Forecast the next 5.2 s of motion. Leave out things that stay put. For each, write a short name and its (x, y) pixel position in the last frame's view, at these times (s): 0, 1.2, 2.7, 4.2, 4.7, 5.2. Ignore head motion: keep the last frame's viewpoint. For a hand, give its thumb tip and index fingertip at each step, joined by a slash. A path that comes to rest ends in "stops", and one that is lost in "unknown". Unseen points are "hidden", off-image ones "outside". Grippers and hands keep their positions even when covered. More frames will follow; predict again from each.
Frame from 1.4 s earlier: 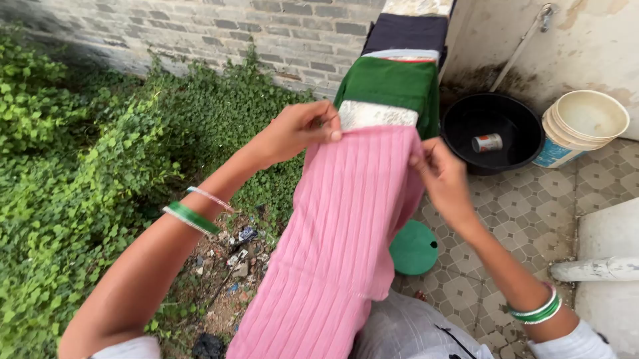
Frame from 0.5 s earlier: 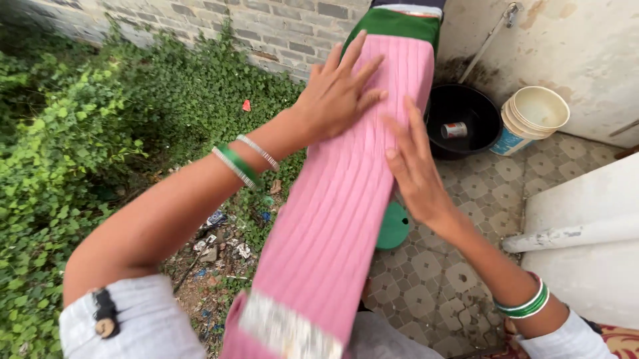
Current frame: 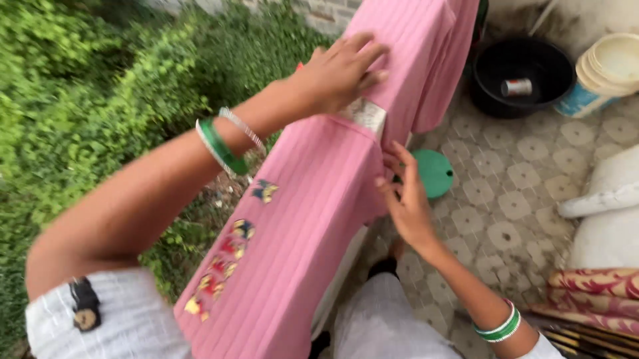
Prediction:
pink ribbed shirt with colorful letters: (280, 239) (322, 229) (306, 240) stops
left hand: (382, 80)/(385, 51) (330, 104)/(327, 98) outside (190, 325)/(186, 323) outside outside
right hand: (375, 185)/(391, 150) (401, 161)/(405, 159) outside outside outside outside

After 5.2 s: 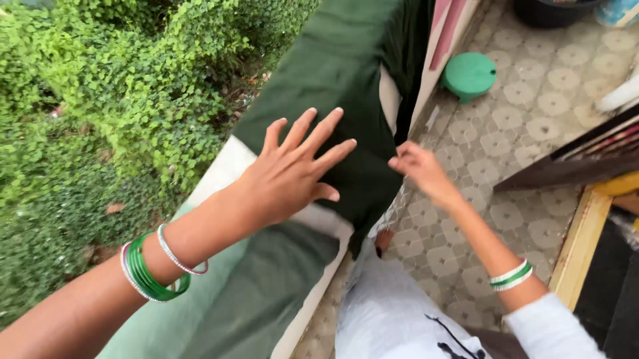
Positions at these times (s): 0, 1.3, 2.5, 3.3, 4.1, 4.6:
light sage green garment: (230, 299) (191, 313) (247, 263) (236, 290) stops
left hand: (334, 200)/(352, 142) (172, 169)/(173, 177) (227, 133)/(223, 135) (210, 215)/(199, 169) outside outside
right hand: (393, 162)/(394, 157) (297, 204)/(296, 210) (323, 192)/(326, 189) (214, 290)/(229, 235) outside outside

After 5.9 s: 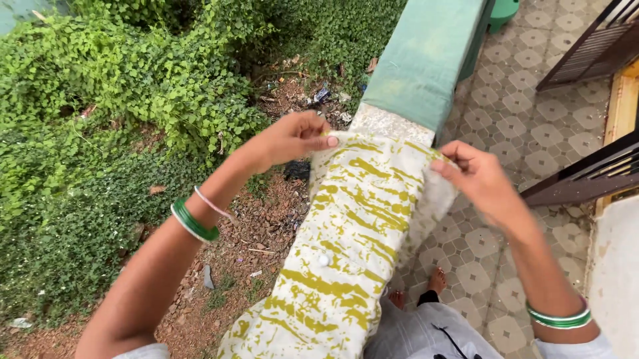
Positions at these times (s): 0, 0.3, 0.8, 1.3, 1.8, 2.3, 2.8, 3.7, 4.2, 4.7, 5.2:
white garment with olive streaks: (344, 244) (351, 234) (349, 233) (333, 261) (340, 322) stops
left hand: (335, 142)/(328, 149) (349, 124)/(345, 126) (352, 108)/(348, 110) (323, 123)/(331, 110) (369, 212)/(363, 185) (323, 353)/(332, 322) outside outside outside (252, 323)/(236, 313) (258, 320)/(228, 298)
right hand: (435, 167)/(431, 162) (455, 159)/(456, 149) (429, 157)/(429, 147) (426, 144)/(438, 127) (443, 200)/(453, 180) outside outside outside outside outside outside

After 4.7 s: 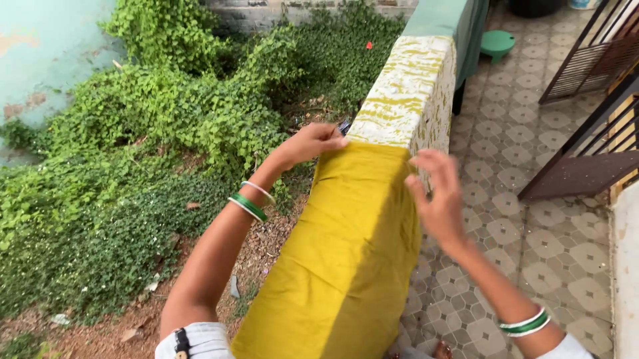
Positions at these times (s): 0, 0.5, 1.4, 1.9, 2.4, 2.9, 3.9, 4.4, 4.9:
mustard yellow garment: (339, 259) (334, 263) (329, 313) (329, 313) (329, 313) (315, 330) outside outside outside
left hand: (346, 142)/(332, 145) (348, 143)/(329, 131) (371, 233)/(371, 183) outside/(333, 341) outside outside outside outside outside
right hand: (410, 178)/(415, 162) (373, 209)/(361, 189) (354, 297)/(367, 259) outside outside outside outside outside outside

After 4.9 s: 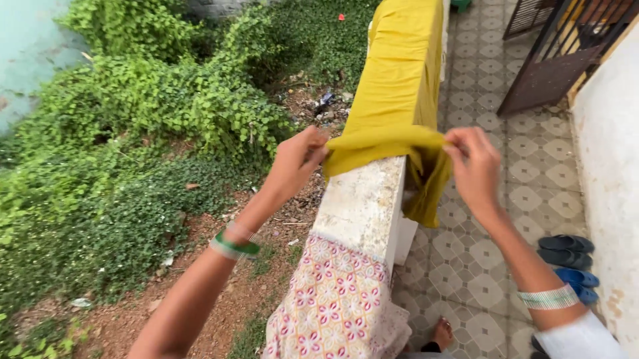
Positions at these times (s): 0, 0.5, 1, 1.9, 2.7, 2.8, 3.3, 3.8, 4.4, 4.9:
mustard yellow garment: (399, 95) (390, 127) (390, 128) (396, 141) stops
cream and pink floral garment: (334, 304) (334, 304) (334, 304) (334, 304) (334, 304) (334, 304) (317, 341) outside outside outside
left hand: (325, 150)/(322, 143) (316, 139)/(314, 139) (355, 101)/(346, 104) (338, 251)/(342, 241) outside outside outside outside outside outside
right hand: (446, 146)/(449, 140) (455, 130)/(447, 131) (423, 91)/(424, 97) (394, 250)/(404, 228) (431, 320)/(444, 311) outside outside outside outside outside

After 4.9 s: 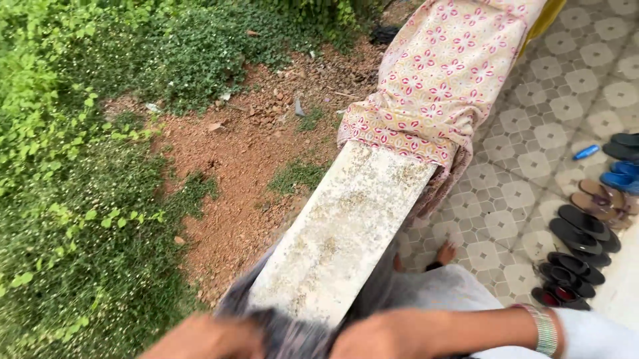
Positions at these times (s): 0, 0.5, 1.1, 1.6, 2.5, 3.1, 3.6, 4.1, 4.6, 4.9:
cream and pink floral garment: (444, 80) (444, 80) (500, 122) (442, 188) (433, 104) (445, 90) (406, 121) stops
dark gray patterned garment: (285, 329) (272, 319) stops
left hand: (263, 349)/(249, 343) (271, 236)/(288, 213) (338, 163)/(329, 156) (261, 260)/(251, 255) outside outside outside (523, 7)/outside (332, 314)/(337, 252) outside
right hand: outside/(356, 355) (445, 206)/(463, 188) (422, 264)/(424, 257) (379, 334)/(379, 326) (473, 146)/(479, 128) (461, 150)/(473, 124) (435, 183)/(444, 153) (379, 270)/(386, 248) outside/(361, 335) outside/(359, 341)

